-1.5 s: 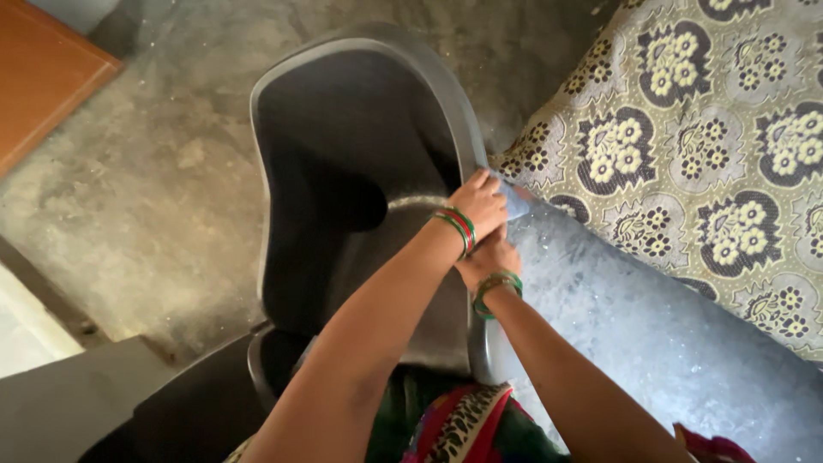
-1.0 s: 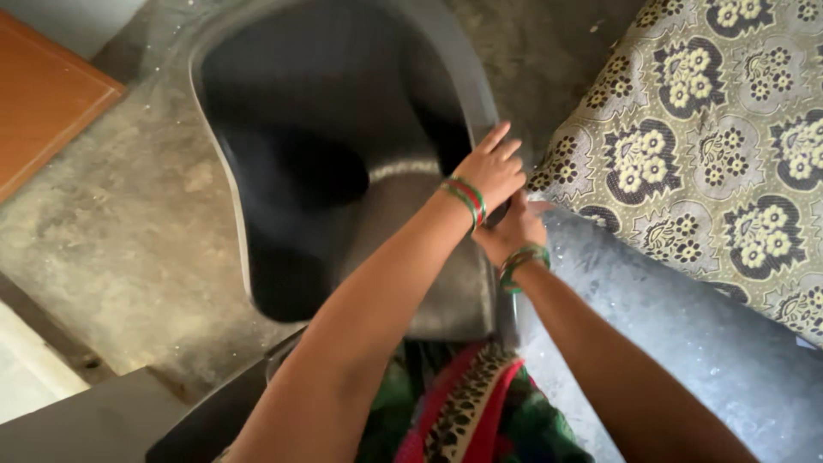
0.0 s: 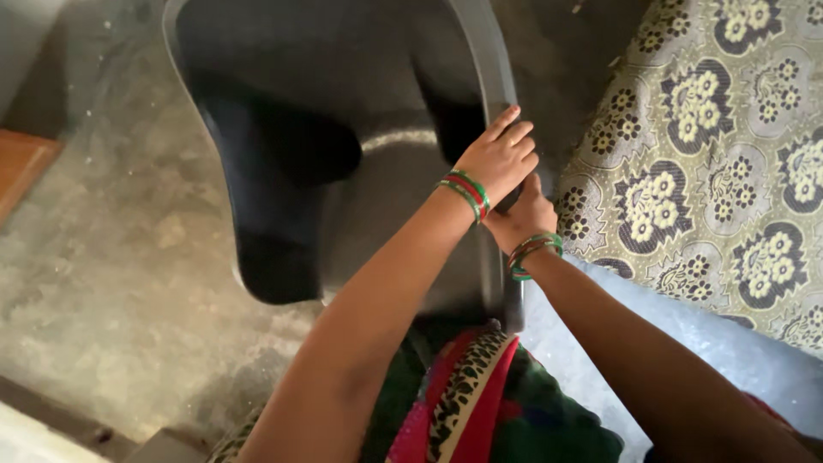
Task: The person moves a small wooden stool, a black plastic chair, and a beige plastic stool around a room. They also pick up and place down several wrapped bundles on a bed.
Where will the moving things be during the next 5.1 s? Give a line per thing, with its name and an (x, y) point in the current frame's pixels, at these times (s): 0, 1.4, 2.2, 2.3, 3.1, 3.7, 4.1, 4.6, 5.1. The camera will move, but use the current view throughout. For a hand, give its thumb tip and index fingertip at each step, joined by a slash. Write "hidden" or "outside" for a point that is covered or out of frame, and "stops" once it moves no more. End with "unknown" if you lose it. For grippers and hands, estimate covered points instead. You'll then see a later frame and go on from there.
black plastic armchair: (366, 148) outside outside outside outside outside outside outside outside
left hand: (523, 165)/(522, 160) outside outside outside outside outside outside outside outside
right hand: (479, 206)/(523, 185) outside outside outside outside outside outside outside outside

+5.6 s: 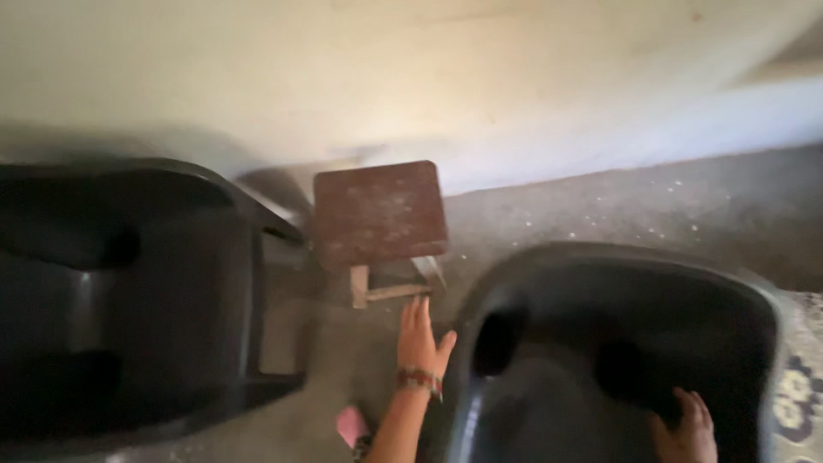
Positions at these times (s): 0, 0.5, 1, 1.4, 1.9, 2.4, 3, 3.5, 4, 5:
black plastic armchair: (611, 367) (611, 367) (611, 367) (611, 367) (611, 367) (611, 367) (611, 367) (611, 367) (611, 367) (573, 379)
small brown wooden stool: (381, 215) (381, 215) (372, 190) (366, 200) (329, 219) (325, 203) (333, 218) stops
left hand: (451, 336)/(422, 301) (317, 312)/(304, 294) (323, 239)/(303, 220) (312, 224)/(307, 221) (295, 235)/(278, 236) (308, 242)/(275, 225) (400, 333)/(388, 297) (472, 438)/(465, 383) outside/(525, 415) (615, 262)/(613, 241)
right hand: (651, 412)/(681, 383) (378, 299)/(382, 273) (424, 224)/(446, 207) (425, 193)/(433, 199) (390, 217)/(394, 219) (382, 232)/(398, 220) (414, 321)/(436, 288) (567, 449)/(599, 421) outside (625, 274)/(640, 242)

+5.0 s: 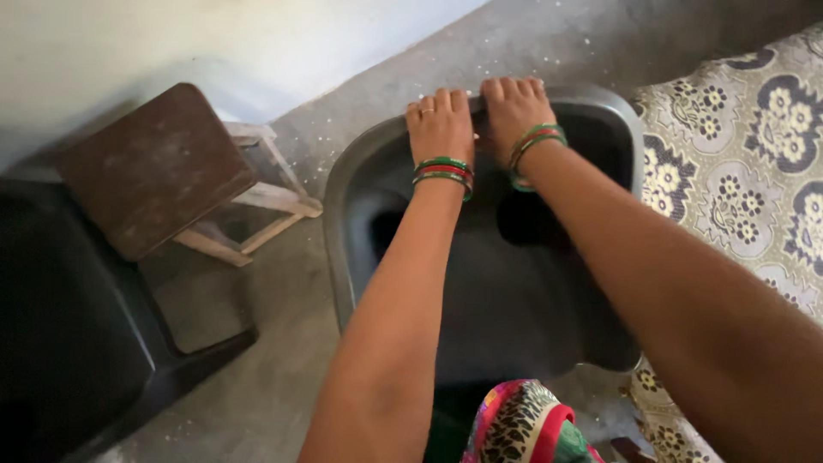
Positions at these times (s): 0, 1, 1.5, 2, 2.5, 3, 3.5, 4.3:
black plastic armchair: (489, 244) (462, 178) (416, 121) (403, 99) (408, 96) (417, 114) (404, 146) (399, 140)
left hand: (468, 123)/(458, 99) (424, 44)/outside outside outside outside outside (333, 5)/outside (323, 20)/outside
right hand: (482, 132)/(488, 90) (455, 64)/(454, 27) outside outside outside outside outside (367, 3)/outside

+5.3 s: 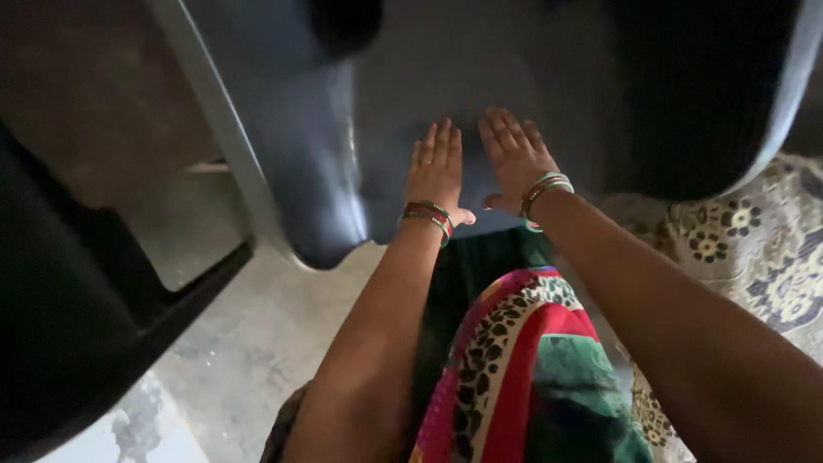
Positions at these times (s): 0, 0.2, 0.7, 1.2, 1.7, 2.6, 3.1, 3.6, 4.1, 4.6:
black plastic armchair: (469, 84) (463, 109) (444, 155) (469, 133) outside stops
left hand: (471, 224)/(454, 128) (473, 241)/(461, 150) (466, 188)/(468, 159) (475, 200)/(474, 167) (536, 259)/(535, 208) unknown
right hand: (485, 209)/(484, 119) (492, 242)/(484, 152) (508, 205)/(480, 173) (524, 230)/(488, 192) (567, 268)/(554, 213) unknown

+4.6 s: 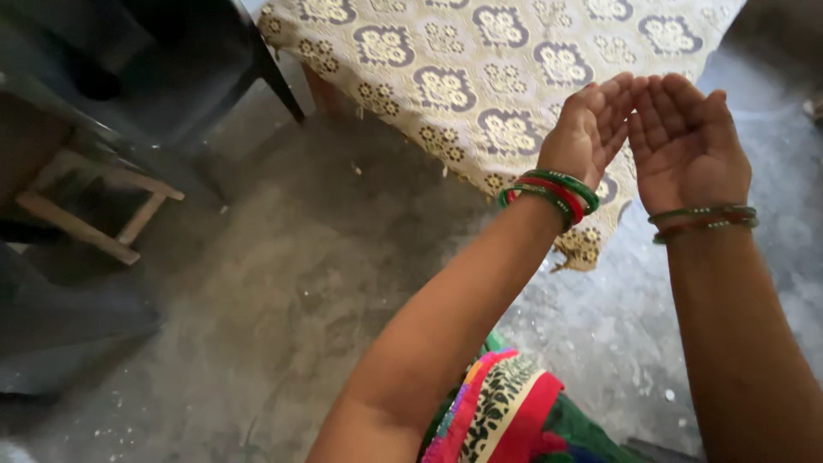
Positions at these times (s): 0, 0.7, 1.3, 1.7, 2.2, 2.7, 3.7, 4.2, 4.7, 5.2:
left hand: (589, 89)/(630, 75) outside outside outside outside outside outside outside outside outside
right hand: (727, 97)/(674, 88) outside outside outside outside outside outside outside outside outside

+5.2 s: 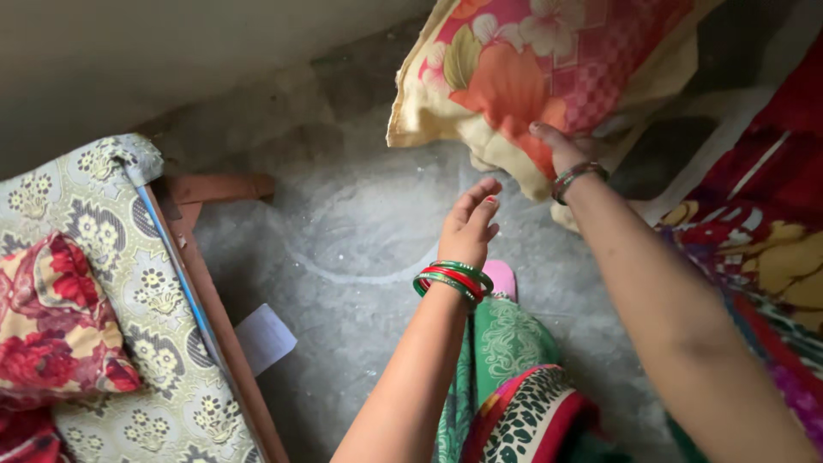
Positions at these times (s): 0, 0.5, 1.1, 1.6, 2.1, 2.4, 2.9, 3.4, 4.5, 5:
cream pillow with pink and orange flowers: (534, 71) (568, 101) (323, 368) outside outside outside outside hidden hidden hidden
red plaid cartoon pillow: (765, 206) (765, 206) (765, 206) (765, 206) (765, 206) (765, 206) (765, 206) (765, 206) outside (710, 426)
left hand: (492, 201)/(494, 182) (451, 284)/(378, 216) outside outside (3, 454)/outside (27, 445)/outside outside (552, 388)/(528, 343) (749, 402)/(767, 324) outside
right hand: (535, 122)/(541, 116) (659, 191)/(681, 106) (283, 412)/(297, 368) outside outside (6, 461)/outside outside/(150, 451) (563, 364)/(545, 325) outside outside

